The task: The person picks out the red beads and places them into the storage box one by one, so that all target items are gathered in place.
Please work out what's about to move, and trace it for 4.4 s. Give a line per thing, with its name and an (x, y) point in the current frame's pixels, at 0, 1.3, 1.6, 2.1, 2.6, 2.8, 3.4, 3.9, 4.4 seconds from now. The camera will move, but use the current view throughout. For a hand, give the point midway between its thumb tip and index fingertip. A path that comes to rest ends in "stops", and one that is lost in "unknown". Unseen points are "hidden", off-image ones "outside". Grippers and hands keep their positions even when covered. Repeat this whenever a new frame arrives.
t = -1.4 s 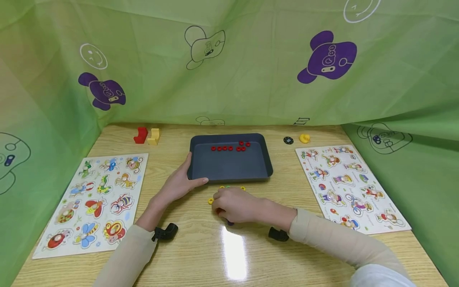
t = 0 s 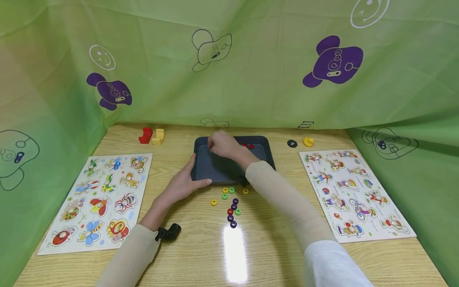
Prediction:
red bead: (230, 211) (230, 211) (230, 211) (230, 211) (229, 211) (227, 203) (220, 169) hidden hidden
right hand: (213, 149) (221, 169) (225, 189) (234, 214) (230, 218) (229, 209) (221, 173) (210, 153) (207, 152)

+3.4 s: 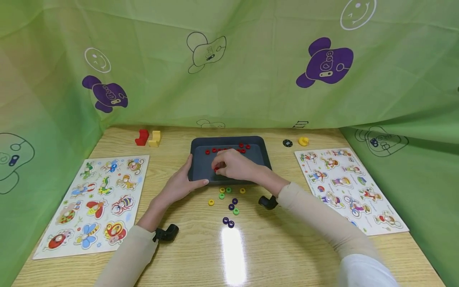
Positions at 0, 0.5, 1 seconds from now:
right hand: (218, 173) (206, 153) (204, 152)

